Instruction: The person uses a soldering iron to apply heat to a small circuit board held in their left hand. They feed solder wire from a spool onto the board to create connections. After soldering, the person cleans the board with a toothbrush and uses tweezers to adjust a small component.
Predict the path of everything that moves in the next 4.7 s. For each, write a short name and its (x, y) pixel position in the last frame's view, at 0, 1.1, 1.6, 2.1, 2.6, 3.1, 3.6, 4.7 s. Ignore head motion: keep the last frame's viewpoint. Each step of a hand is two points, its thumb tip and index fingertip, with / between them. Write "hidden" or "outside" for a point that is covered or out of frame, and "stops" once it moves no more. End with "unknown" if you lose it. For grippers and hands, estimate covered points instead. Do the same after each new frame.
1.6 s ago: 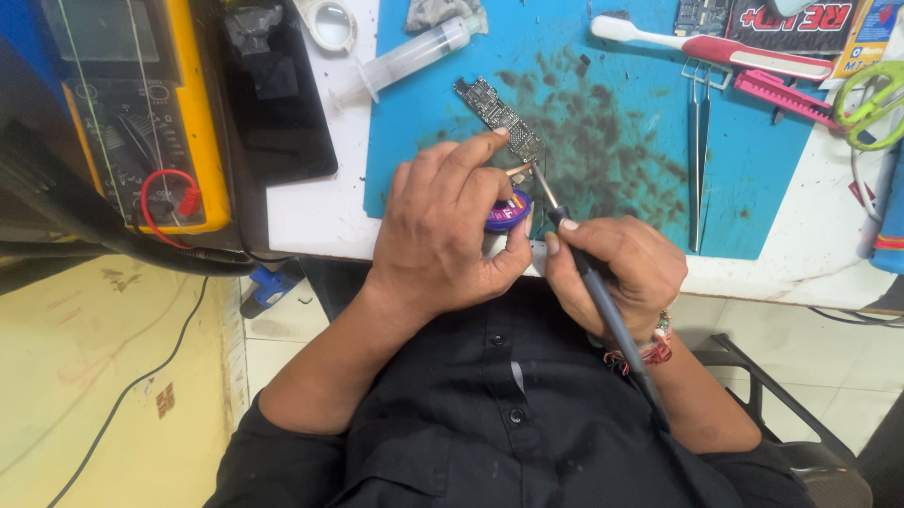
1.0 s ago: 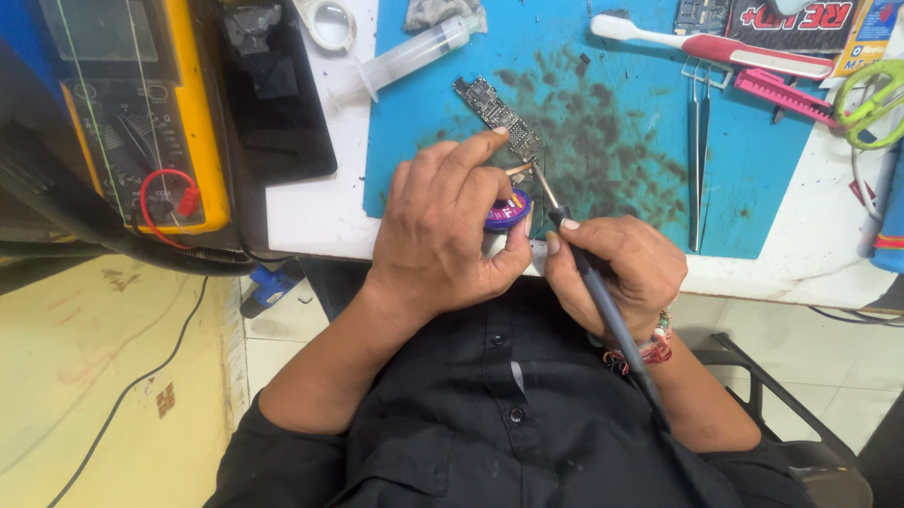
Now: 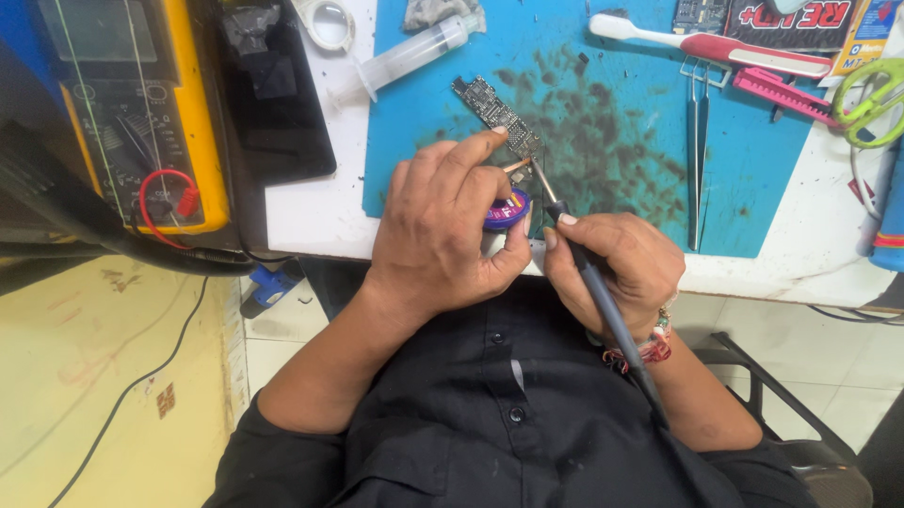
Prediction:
soldering iron: (596, 286) (597, 288) (596, 288) (602, 283) (659, 280) (673, 286) (672, 299) (663, 285)
purple wire spool: (506, 209) (506, 208) (504, 208) (505, 208) (495, 203) (539, 80) (524, 56) (524, 56)
small circuit board: (497, 117) (499, 117) (498, 117) (498, 116) (495, 123) (541, 168) (529, 162) (528, 171)
left hand: (516, 221)/(496, 194) (517, 220)/(496, 193) (517, 220)/(496, 193) (518, 219)/(498, 193) (511, 208)/(495, 190) (552, 117)/(540, 89) (504, 191)/(516, 134) (524, 202)/(515, 162)
right hand: (553, 232)/(567, 222) (556, 235)/(570, 224) (555, 236)/(569, 226) (563, 227)/(580, 218) (619, 238)/(632, 226) (635, 232)/(649, 220) (632, 240)/(646, 231) (619, 231)/(637, 226)

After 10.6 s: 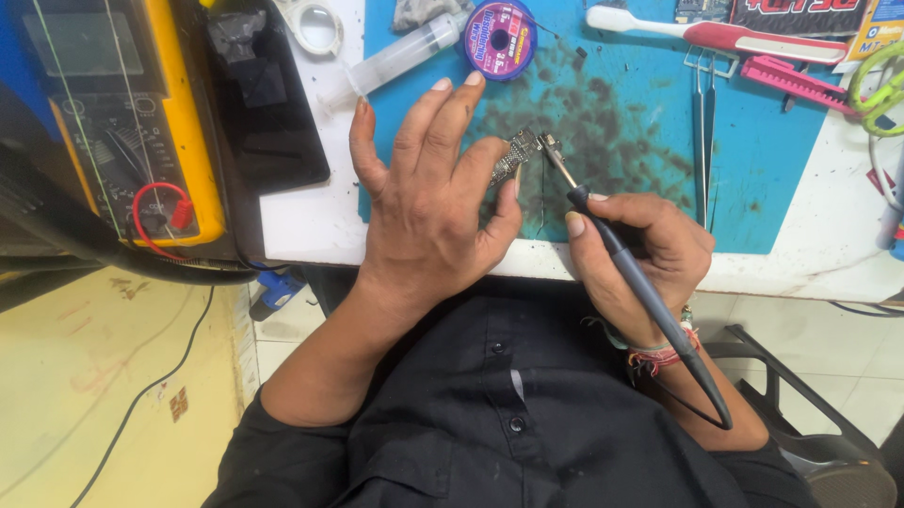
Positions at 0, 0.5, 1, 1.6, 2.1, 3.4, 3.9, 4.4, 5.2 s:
soldering iron: (624, 260) (625, 259) (625, 259) (622, 256) (630, 256) (620, 260) (644, 257) (736, 239) hidden
small circuit board: (508, 157) (509, 155) (510, 155) (509, 158) (509, 157) (509, 157) (507, 153) (518, 150) (504, 185)
left hand: (507, 185)/(495, 151) (507, 186)/(495, 152) (507, 186)/(495, 151) (505, 184)/(494, 149) (512, 182)/(495, 149) (506, 184)/(494, 151) (509, 180)/(491, 150) (507, 194)/(505, 167) (431, 345)/(417, 352)
right hand: (580, 213)/(601, 199) (579, 214)/(601, 198) (579, 213)/(600, 196) (574, 210)/(597, 192) (585, 210)/(607, 193) (571, 213)/(595, 195) (601, 205)/(620, 190) (573, 143)/(616, 136) unknown

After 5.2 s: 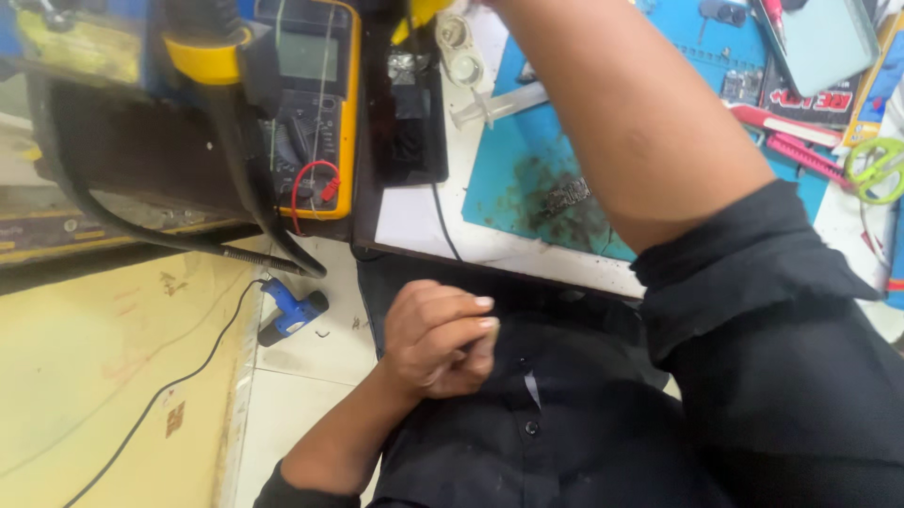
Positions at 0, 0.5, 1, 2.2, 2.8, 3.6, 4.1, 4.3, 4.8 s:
small circuit board: (565, 195) (565, 195) (581, 180) (588, 178) (587, 178) (587, 196) (592, 202) (593, 195) (588, 190)
red and white toothbrush: (756, 116) (756, 116) (749, 115) (680, 238) (708, 184) (690, 212) (691, 212) (698, 207) (710, 185)
left hand: (489, 323)/(483, 321) (568, 290)/(574, 267) (581, 207)/(581, 159) (584, 196)/(590, 165) (575, 197)/(587, 167) (576, 216)/(591, 177) (578, 215)/(594, 179) (576, 216)/(593, 179) (576, 211)/(588, 172)

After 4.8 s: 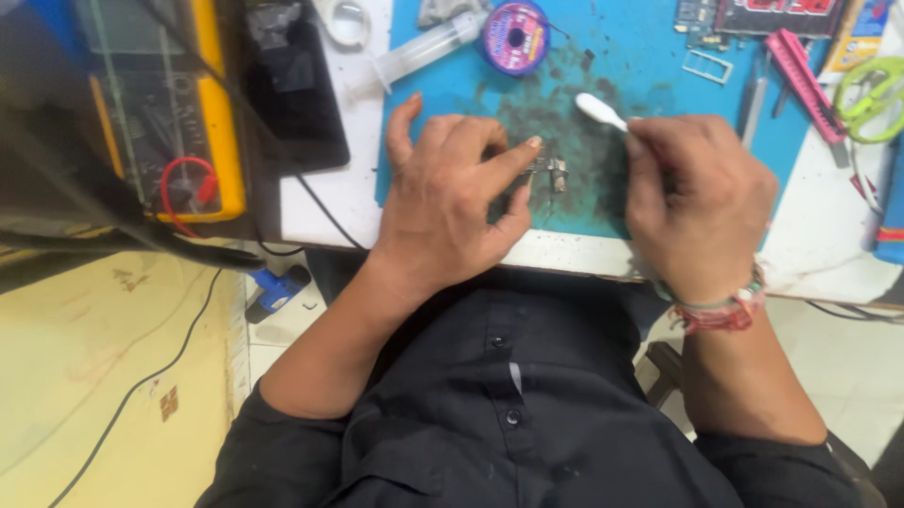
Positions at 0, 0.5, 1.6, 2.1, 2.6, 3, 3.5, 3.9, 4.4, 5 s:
small circuit board: (538, 167) (537, 166) (545, 191) (534, 179) (540, 143) (542, 152) (536, 159) (536, 146) (547, 137) (544, 136)
red and white toothbrush: (675, 152) (644, 181) (659, 178) (657, 183) (669, 194) (649, 207) (674, 197) (672, 198) (616, 199) (611, 199)
left hand: (526, 193)/(535, 147) (534, 181)/(530, 154) (537, 199)/(535, 166) (537, 199)/(538, 149) (524, 180)/(552, 158) (539, 217)/(550, 144) (538, 222)/(536, 141) (532, 215)/(526, 161) (537, 202)/(546, 126) (531, 205)/(539, 129)
right hand: (636, 137)/(637, 128) (610, 178)/(601, 167) (605, 196)/(582, 184) (614, 172)/(609, 165) (631, 182)/(640, 182) (609, 202)/(603, 193) (634, 195)/(629, 184) (630, 191)/(633, 177) (588, 204)/(571, 190) (574, 204)/(557, 187)

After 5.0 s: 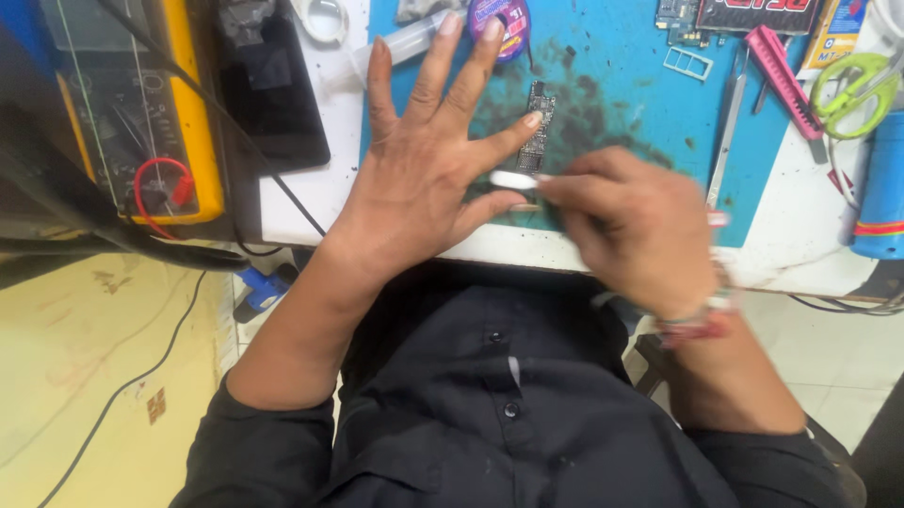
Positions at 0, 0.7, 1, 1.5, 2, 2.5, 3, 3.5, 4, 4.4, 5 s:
small circuit board: (535, 134) (538, 143) (538, 140) (533, 143) (518, 137) (512, 138) (508, 129) (510, 134) stops
red and white toothbrush: (605, 199) (657, 202) (781, 158) (779, 127) stops
metal tweezers: (726, 134) (726, 134) (726, 134) (729, 142) (762, 176) (715, 209) (653, 231) (621, 212) (624, 209) (625, 208) (628, 203)
left hand: (523, 204)/(531, 127) (530, 207)/(533, 130) (532, 209)/(532, 127) (513, 214)/(512, 142) (513, 200)/(494, 193) (524, 210)/(513, 173) (519, 197)/(516, 180) (523, 197)/(517, 151) stops
right hand: (566, 204)/(549, 186) (612, 198)/(596, 187) (734, 143)/(732, 136) (713, 169)/(734, 160) (748, 190)/(775, 176) (653, 179)/(669, 170) (596, 208)/(597, 197) (584, 185)/(593, 179) (587, 182)/(594, 179) (589, 179)/(599, 177) (591, 178)/(603, 170)

